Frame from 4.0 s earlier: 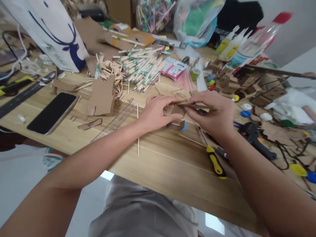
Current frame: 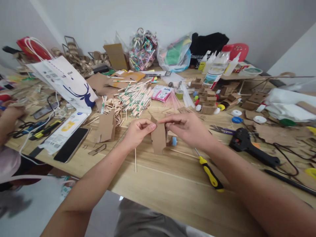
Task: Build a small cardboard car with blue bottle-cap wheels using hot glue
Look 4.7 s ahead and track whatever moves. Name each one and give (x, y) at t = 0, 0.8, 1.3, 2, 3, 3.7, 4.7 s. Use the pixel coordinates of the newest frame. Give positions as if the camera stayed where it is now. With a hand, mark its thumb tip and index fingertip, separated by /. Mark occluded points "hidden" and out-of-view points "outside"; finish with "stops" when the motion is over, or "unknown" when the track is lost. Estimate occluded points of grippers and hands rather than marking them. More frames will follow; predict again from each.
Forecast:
small cardboard car with blue bottle-cap wheels: (169, 139) (169, 139) (169, 139) (169, 139) (169, 139) (169, 139) (162, 138)
brown cardboard strip: (159, 137) (159, 140) (161, 141) (165, 132) (158, 121) (161, 121) (172, 139)
left hand: (161, 125)/(156, 131) (162, 128)/(156, 134) (162, 126)/(155, 134) (157, 126)/(166, 129) (157, 127)/(155, 115) (158, 129)/(159, 116) (162, 145)/(164, 129)
right hand: (165, 125)/(155, 128) (159, 129)/(160, 136) (159, 128)/(162, 133) (162, 120)/(166, 123) (156, 130)/(162, 121) (161, 127)/(165, 120) (166, 132)/(168, 130)

